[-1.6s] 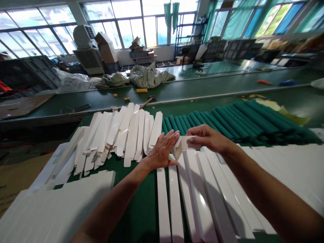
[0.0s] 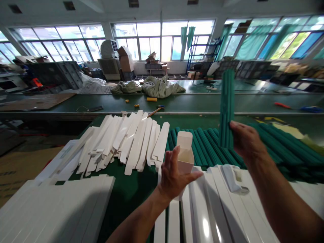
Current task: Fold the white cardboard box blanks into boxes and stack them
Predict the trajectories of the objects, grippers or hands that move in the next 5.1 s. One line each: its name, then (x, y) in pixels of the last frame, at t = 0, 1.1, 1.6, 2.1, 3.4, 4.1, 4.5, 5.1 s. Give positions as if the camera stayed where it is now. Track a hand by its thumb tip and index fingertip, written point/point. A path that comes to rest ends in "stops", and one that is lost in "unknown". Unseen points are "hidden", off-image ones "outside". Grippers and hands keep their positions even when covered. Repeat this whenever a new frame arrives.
long white cardboard box: (185, 159) (198, 169) (199, 169) (192, 159) (185, 164) (182, 158) (182, 155) (181, 167)
green rolled bundle: hidden outside (309, 68) (194, 151) hidden hidden hidden hidden
left hand: (200, 173)/(177, 148) (218, 192)/(185, 157) (217, 185)/(189, 159) (208, 167)/(184, 149) (188, 168)/(187, 152) (184, 155)/(188, 145) (185, 158)/(190, 147) (181, 158)/(191, 148)

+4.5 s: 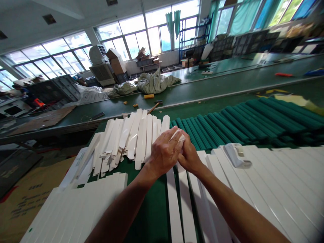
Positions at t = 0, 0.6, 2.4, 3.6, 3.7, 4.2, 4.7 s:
long white cardboard box: (179, 140) (180, 148) (180, 146) (178, 147) (179, 148) (186, 147) (180, 144)
left hand: (181, 142)/(185, 132) (178, 143)/(186, 133) (182, 145)/(187, 134) (187, 149)/(191, 136) (186, 149)/(189, 136) (197, 152)/(188, 134) (183, 141)/(170, 125)
right hand: (173, 148)/(177, 130) (171, 149)/(171, 135) unknown

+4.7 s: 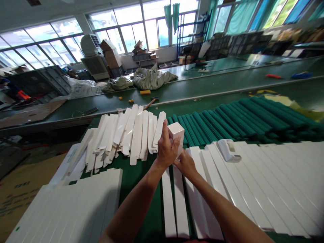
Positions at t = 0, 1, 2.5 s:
long white cardboard box: (176, 138) (151, 210) (121, 199)
long white cardboard box: (181, 201) (178, 198) (137, 193)
left hand: (179, 136)/(167, 120) (156, 168)/(151, 164) (159, 149)/(159, 127)
right hand: (174, 157)/(177, 153) (172, 178)/(177, 171) (174, 136)/(176, 142)

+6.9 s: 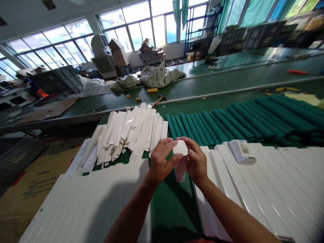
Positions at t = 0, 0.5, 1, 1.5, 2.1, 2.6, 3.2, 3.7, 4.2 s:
long white cardboard box: (180, 159) (181, 158) (182, 160) (183, 167) (188, 163) (186, 164) (183, 158) (187, 148) (190, 151)
left hand: (180, 154)/(178, 144) (179, 154)/(183, 145) (180, 156)/(186, 143) (180, 156)/(189, 144) (181, 156)/(192, 146) (180, 157)/(191, 148) (179, 152)/(184, 141) (191, 153)/(185, 136) (190, 155)/(188, 138)
right hand: (188, 151)/(182, 139) (173, 160)/(179, 139) (172, 160)/(176, 138) (173, 158)/(174, 138) (261, 153)/(253, 155) (256, 152)/(252, 153) (243, 159)/(251, 167) (193, 146)/(195, 155) (192, 147)/(199, 159)

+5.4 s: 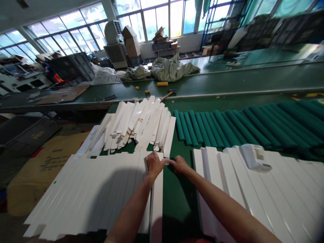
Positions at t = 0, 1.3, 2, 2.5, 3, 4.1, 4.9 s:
long white cardboard box: (157, 196) (160, 202) stops
long white cardboard box: hidden (166, 149) (177, 141) (185, 144) (189, 148) (183, 145) (181, 152)
green rolled bundle: (179, 126) (179, 126) hidden hidden (216, 130) hidden hidden
left hand: (162, 159)/(157, 154) (179, 150)/(165, 147) (190, 144)/(174, 142) (199, 151)/(179, 144) (206, 157)/(188, 146) (183, 144)/(178, 136) (180, 148)/(181, 136)
right hand: (169, 162)/(172, 169) (182, 141)/(175, 135) unknown

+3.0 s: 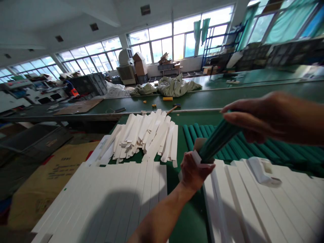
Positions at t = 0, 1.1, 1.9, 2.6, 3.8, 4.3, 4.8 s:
long white cardboard box: (196, 157) (191, 152) (190, 158) (189, 159) (189, 165) (194, 160) (195, 161)
left hand: (213, 165)/(195, 155) (192, 151)/(187, 143) (189, 154)/(189, 143) (192, 149)/(193, 142) (190, 152)/(195, 143) (194, 155)/(200, 144) (194, 155)/(200, 145)
right hand: (215, 127)/(212, 121) (194, 144)/(192, 143) (190, 159)/(187, 143) (183, 158)/(186, 144) (181, 157)/(183, 150) (197, 159)/(197, 146) (272, 168)/(271, 174)

